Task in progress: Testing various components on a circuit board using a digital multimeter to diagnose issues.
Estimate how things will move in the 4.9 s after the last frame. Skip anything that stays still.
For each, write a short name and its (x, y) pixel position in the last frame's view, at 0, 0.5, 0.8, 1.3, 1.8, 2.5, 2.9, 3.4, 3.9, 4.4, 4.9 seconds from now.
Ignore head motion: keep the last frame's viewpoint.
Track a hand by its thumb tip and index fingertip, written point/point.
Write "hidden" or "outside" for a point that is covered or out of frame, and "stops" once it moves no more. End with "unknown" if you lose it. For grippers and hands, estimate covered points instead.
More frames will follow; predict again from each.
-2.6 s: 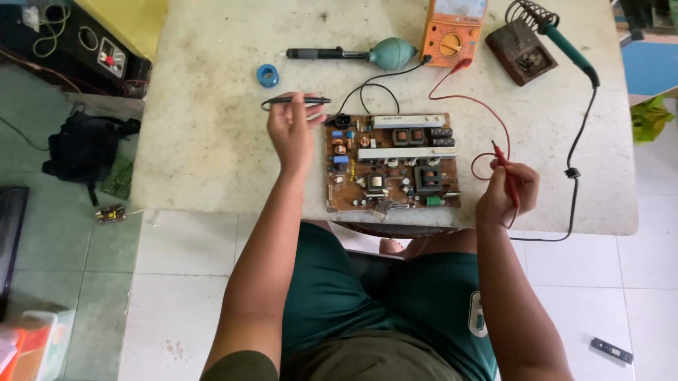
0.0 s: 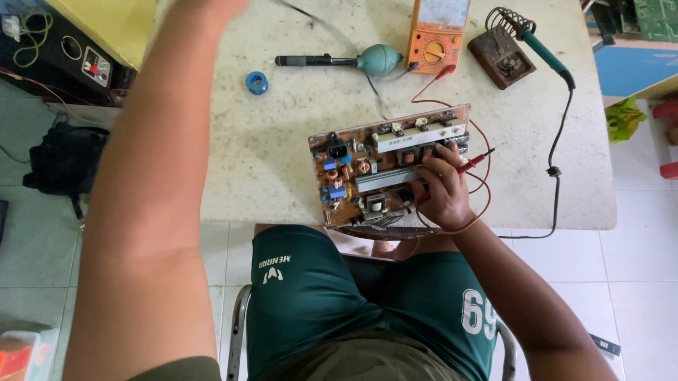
black multimeter probe: hidden hidden hidden (187, 67) (268, 176) (312, 171) (318, 172) (316, 171) (319, 171) stops
red multimeter probe: (456, 174) (455, 170) (446, 145) (449, 130) (454, 199) (491, 184) (490, 185) (490, 185) (489, 185) (396, 180) (394, 185)
left hand: outside/(295, 19) outside unknown
right hand: (408, 181)/(416, 170) (418, 173)/(420, 167) (413, 166)/(411, 155) (413, 156)/(411, 141) (484, 202)/(461, 200) (483, 183)/(489, 179) (487, 182)/(492, 182) (485, 188)/(488, 186) (483, 187)/(486, 184) (381, 183)/(387, 175) (382, 184)/(388, 184)

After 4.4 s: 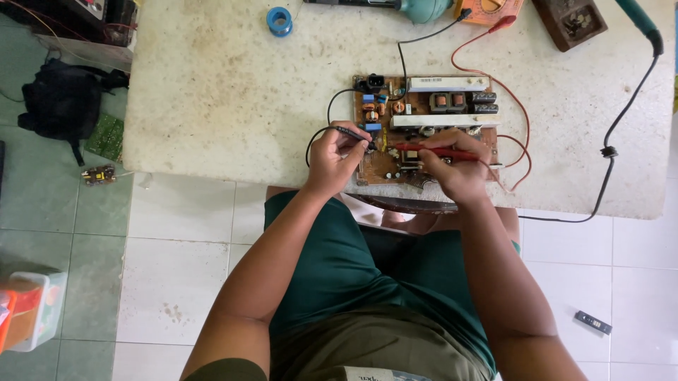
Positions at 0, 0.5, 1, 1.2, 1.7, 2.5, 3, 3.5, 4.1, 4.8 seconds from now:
red multimeter probe: (436, 151) (432, 157) (429, 158) (430, 159) (432, 159) (434, 162) (428, 164) stops
right hand: (419, 153)/(427, 144) (418, 154)/(425, 155) (415, 156)/(421, 156) (416, 156)/(421, 156) (419, 155)/(426, 156) (421, 157)/(427, 159) (417, 158)/(421, 162) stops

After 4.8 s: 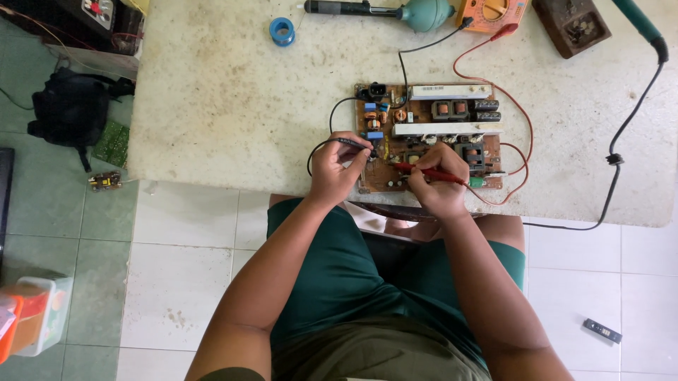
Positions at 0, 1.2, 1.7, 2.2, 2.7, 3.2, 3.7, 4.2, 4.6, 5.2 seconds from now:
red multimeter probe: (428, 173) (426, 170) (427, 171) (429, 171) (428, 171) (428, 174) (492, 178) (468, 195) (460, 194) (455, 191)
right hand: (416, 166)/(420, 169) (416, 166)/(419, 165) (417, 167)/(420, 168) (419, 166)/(422, 167) (419, 166)/(422, 167) (417, 169)/(421, 170) (488, 168)/(491, 179) (462, 184)/(463, 197) (452, 182)/(453, 191) (448, 179)/(449, 188)

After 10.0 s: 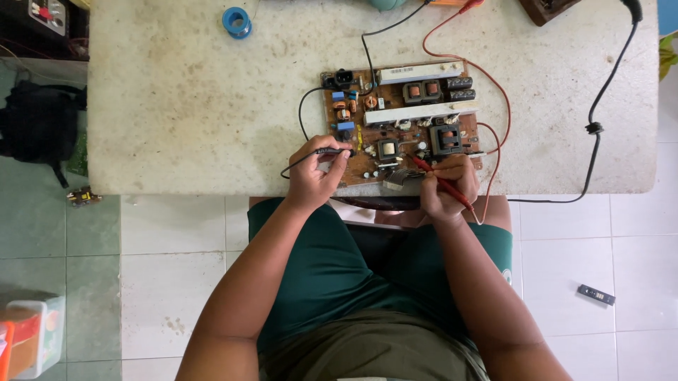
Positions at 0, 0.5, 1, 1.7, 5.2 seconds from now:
black multimeter probe: (333, 151) (330, 150) (321, 155) (321, 157) (322, 164)
left hand: (348, 151)/(340, 150) (348, 150)/(339, 149) (343, 157)/(332, 155) (336, 155)/(330, 158) (337, 158)/(328, 164)

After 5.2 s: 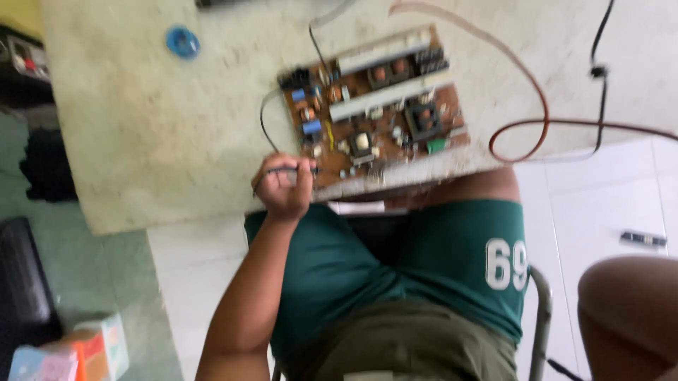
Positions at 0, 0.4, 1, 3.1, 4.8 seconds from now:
red multimeter probe: hidden (571, 269) (650, 89) hidden (599, 214)

